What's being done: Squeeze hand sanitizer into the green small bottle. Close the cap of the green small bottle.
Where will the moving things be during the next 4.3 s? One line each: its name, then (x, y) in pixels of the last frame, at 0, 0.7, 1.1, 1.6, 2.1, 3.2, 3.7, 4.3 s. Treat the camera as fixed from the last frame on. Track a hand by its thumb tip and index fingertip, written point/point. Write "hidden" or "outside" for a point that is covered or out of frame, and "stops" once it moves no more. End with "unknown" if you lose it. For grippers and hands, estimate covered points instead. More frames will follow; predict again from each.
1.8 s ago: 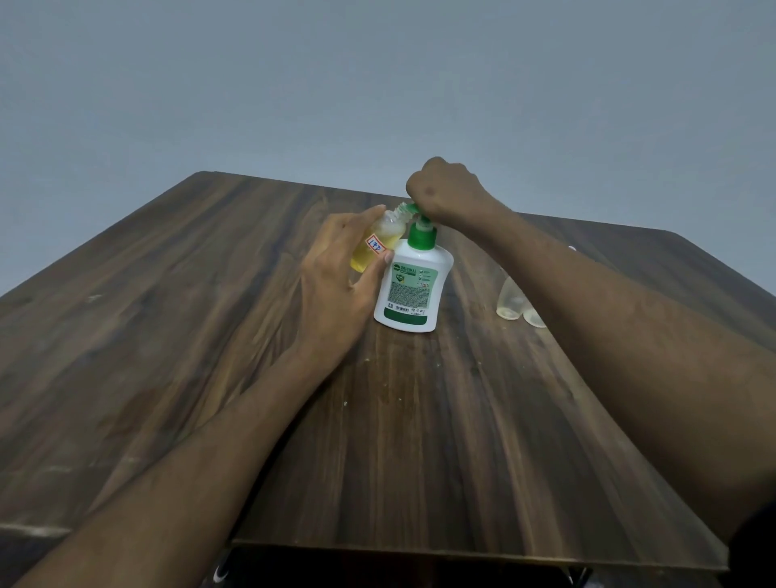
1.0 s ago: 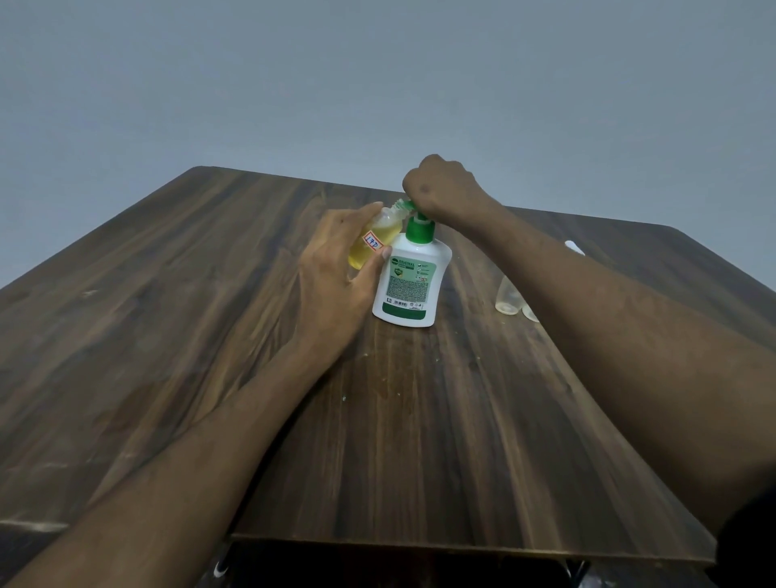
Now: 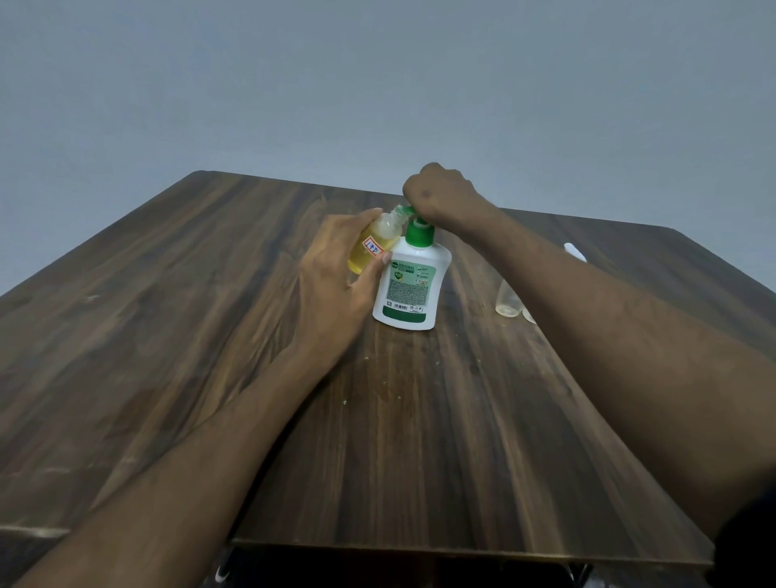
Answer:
small labeled bottle of yellow liquid: (373, 242) (375, 243) (375, 243) (375, 243) (376, 242) (352, 237) (388, 171) (593, 347)
green bottle cap: hidden hidden hidden hidden hidden (610, 365) (628, 366) (651, 363)
left hand: (382, 251)/(371, 215) (382, 251)/(372, 217) (382, 250)/(372, 216) (382, 249)/(370, 214) (382, 249)/(372, 213) (370, 244)/(356, 222) (402, 180)/(381, 144) (596, 366)/(598, 333)
right hand: (418, 190)/(421, 195) (418, 190)/(421, 194) (417, 191)/(421, 201) (419, 187)/(422, 192) (419, 185)/(423, 191) (679, 304)/(667, 297) (601, 377)/(589, 341) (622, 366)/(617, 345)

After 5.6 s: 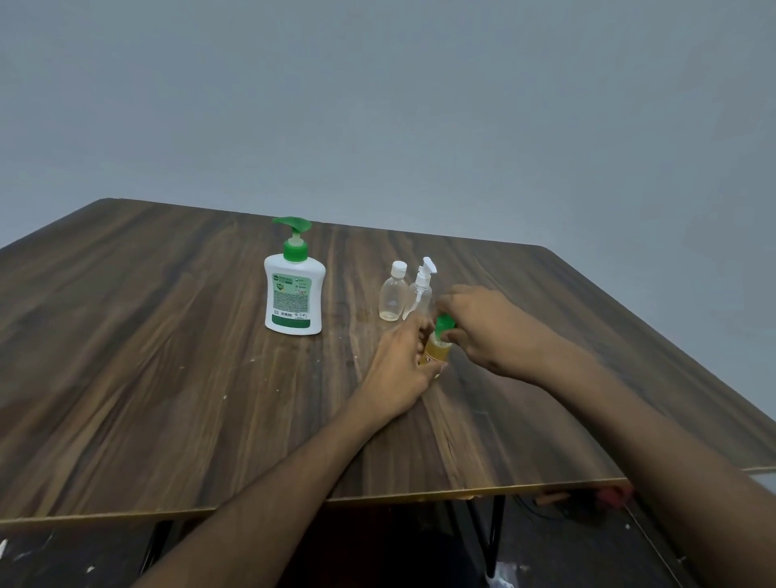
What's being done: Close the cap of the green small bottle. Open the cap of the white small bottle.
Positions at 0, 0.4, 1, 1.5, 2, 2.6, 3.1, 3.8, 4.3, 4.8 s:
small labeled bottle of yellow liquid: (435, 349) (434, 350) (435, 353) (438, 357) (437, 355) (435, 354) (435, 354) (484, 341) (470, 343) (405, 312)
green bottle cap: (445, 325) (443, 324) (446, 328) (448, 329) (445, 334) (443, 328) (444, 327) (497, 310) (484, 314) (414, 284)
left hand: (441, 364)/(430, 342) (441, 364)/(429, 339) (442, 365)/(431, 337) (445, 369)/(431, 339) (445, 368)/(433, 333) (444, 369)/(428, 338) (435, 370)/(424, 341) (417, 346)/(401, 324) (396, 309)/(380, 278) (384, 307)/(379, 295)
right hand: (447, 332)/(443, 326) (439, 333)/(441, 324) (454, 338)/(435, 336) (425, 333)/(447, 327) (426, 318)/(470, 325) (447, 335)/(433, 324) (431, 326)/(452, 324) (480, 311)/(504, 315) (469, 318)/(488, 319) (403, 288)/(416, 284)

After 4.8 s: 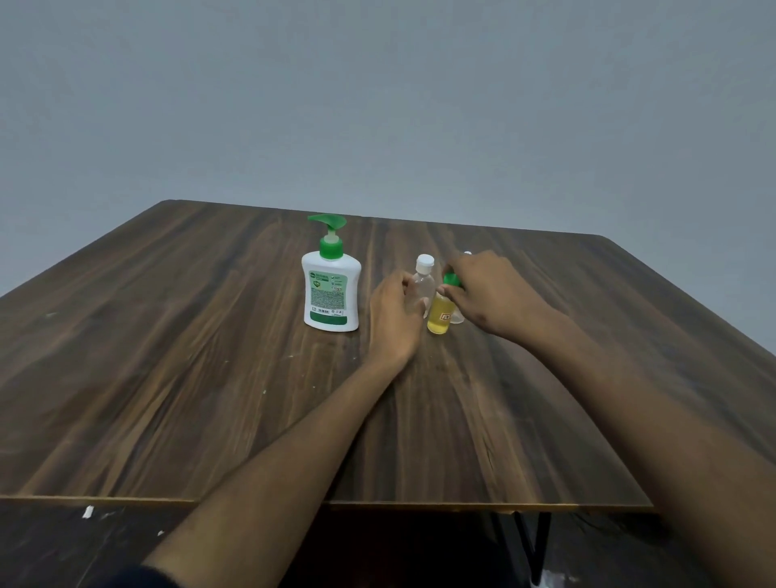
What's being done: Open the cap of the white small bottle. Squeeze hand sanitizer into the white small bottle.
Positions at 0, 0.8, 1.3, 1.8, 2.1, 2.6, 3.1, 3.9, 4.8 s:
small labeled bottle of yellow liquid: (443, 310) (401, 295) stops
green bottle cap: (452, 281) (403, 265) (403, 270) (403, 270) (403, 270) (403, 270) (403, 270) (403, 270) hidden
small clear oval bottle: (420, 295) (358, 334) (362, 332) (368, 340) (363, 334) (359, 329) (250, 256) (267, 252) (275, 249)
white bottle cap: (424, 263) (364, 296) (377, 298) (411, 292) (469, 346) (467, 370) stops
left hand: (421, 304)/(416, 292) (368, 342)/(358, 327) (375, 341)/(368, 321) (383, 347)/(378, 328) (374, 342)/(368, 326) (369, 335)/(361, 324) (263, 265)/(258, 252) (281, 261)/(284, 236) (285, 257)/(283, 235)
right hand: (440, 285)/(454, 281) (395, 269)/(413, 266) (368, 255)/(402, 281) (403, 303)/(400, 298) (453, 354)/(465, 348) (462, 373)/(469, 370) (384, 194)/(382, 205) (335, 199)/(329, 211) (326, 215)/(323, 228)

